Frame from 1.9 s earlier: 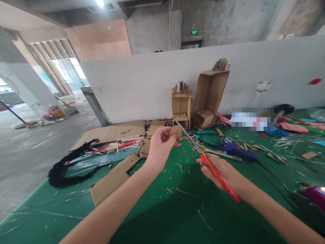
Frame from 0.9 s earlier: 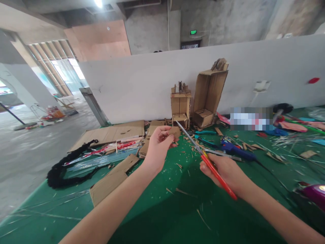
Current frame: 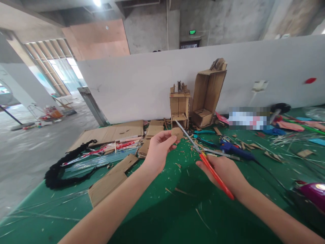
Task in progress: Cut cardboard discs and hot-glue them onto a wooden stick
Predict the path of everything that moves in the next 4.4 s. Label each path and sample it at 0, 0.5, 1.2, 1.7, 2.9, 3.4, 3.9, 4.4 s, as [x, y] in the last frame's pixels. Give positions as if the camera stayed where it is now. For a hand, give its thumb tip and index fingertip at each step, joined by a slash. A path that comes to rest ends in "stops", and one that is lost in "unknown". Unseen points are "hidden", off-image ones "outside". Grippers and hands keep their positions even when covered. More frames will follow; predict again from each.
left hand: [179, 136]/[176, 134] [179, 135]/[176, 131] [182, 138]/[183, 134] [181, 139]/[182, 135] [179, 137]/[175, 137] [180, 137]/[176, 137] [177, 134]/[175, 134] [178, 135]/[175, 134]
right hand: [197, 161]/[208, 170] [199, 166]/[199, 164] [198, 163]/[204, 168] [200, 159]/[208, 166] [199, 164]/[205, 167] [197, 163]/[209, 171] [200, 166]/[199, 165] [199, 166]/[199, 165]

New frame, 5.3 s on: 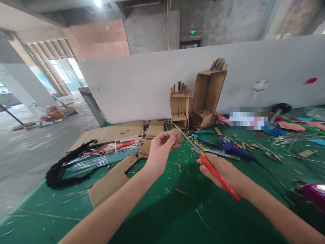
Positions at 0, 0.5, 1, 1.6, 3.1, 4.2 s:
right hand: [199, 166]/[198, 165] [199, 166]/[198, 164] [197, 163]/[206, 168] [194, 165]/[208, 167] [197, 165]/[211, 168] [199, 166]/[204, 166]

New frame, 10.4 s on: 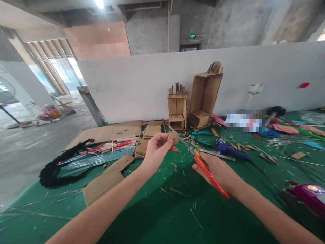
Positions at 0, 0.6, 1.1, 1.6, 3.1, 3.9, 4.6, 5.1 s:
scissors with red and yellow handles: [199, 160] [199, 160] [198, 160] [204, 154] [205, 159] stops
cardboard disc piece: [173, 138] [174, 138] [173, 138] [168, 136] [177, 154] [172, 164] stops
left hand: [175, 140]/[173, 137] [175, 140]/[173, 138] [172, 138]/[173, 133] [170, 137]/[166, 128] [176, 161]/[178, 147] [171, 163]/[169, 154] [169, 162]/[168, 154] [168, 162]/[169, 156]
right hand: [193, 164]/[200, 167] [194, 164]/[202, 168] [193, 164]/[203, 171] [197, 158]/[199, 162] [187, 154]/[186, 147] [174, 162]/[174, 157] [174, 164]/[172, 157] [173, 167]/[175, 161]

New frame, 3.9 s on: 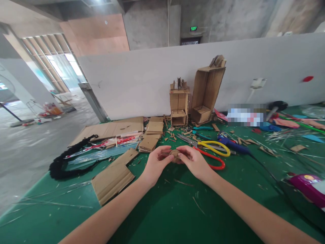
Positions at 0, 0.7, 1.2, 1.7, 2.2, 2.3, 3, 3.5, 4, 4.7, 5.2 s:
scissors with red and yellow handles: [206, 150] [206, 150] [206, 150] [206, 150] [206, 150] [206, 150] [206, 150] [206, 150] [206, 150] [201, 147] [193, 155]
cardboard disc piece: [175, 157] [174, 154] [175, 154] [174, 153] [175, 154] [174, 154] [175, 154] [178, 154] [171, 154] [167, 146] [156, 138]
left hand: [174, 156]/[171, 148] [172, 155]/[171, 148] [171, 154]/[172, 149] [175, 159]/[174, 147] [173, 158]/[177, 146] [173, 159]/[177, 145] [173, 159]/[177, 149] [178, 160]/[181, 148] [171, 155]/[171, 154] [164, 147]/[167, 147] [154, 141]/[157, 141]
right hand: [177, 155]/[177, 151] [177, 157]/[175, 150] [176, 160]/[178, 154] [177, 159]/[176, 151] [179, 160]/[174, 147] [179, 160]/[174, 148] [179, 161]/[174, 149] [178, 162]/[176, 151] [178, 161]/[175, 149] [206, 153]/[208, 149] [190, 166]/[192, 165]

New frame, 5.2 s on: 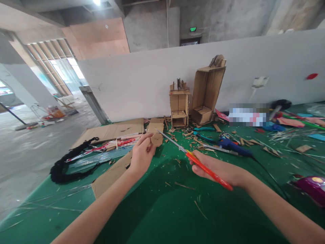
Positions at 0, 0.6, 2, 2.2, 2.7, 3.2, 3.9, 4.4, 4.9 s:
scissors with red and yellow handles: [193, 158] [190, 159] [188, 158] stops
cardboard disc piece: [156, 140] [156, 140] [162, 139] [162, 139] [162, 138] [163, 139] [163, 140] [160, 141] [157, 141]
left hand: [154, 143]/[157, 143] [155, 142]/[157, 144] [162, 141]/[163, 137] [162, 139]/[165, 140] [161, 138]/[164, 139] [161, 138]/[166, 139] [160, 137]/[160, 146] [159, 137]/[159, 145] [157, 137]/[156, 145]
right hand: [191, 169]/[194, 167] [187, 170]/[194, 171] [183, 164]/[192, 168] [183, 164]/[192, 168] [184, 165]/[193, 170] [184, 166]/[193, 171] [185, 170]/[188, 170] [183, 168]/[193, 172] [184, 165]/[194, 169]

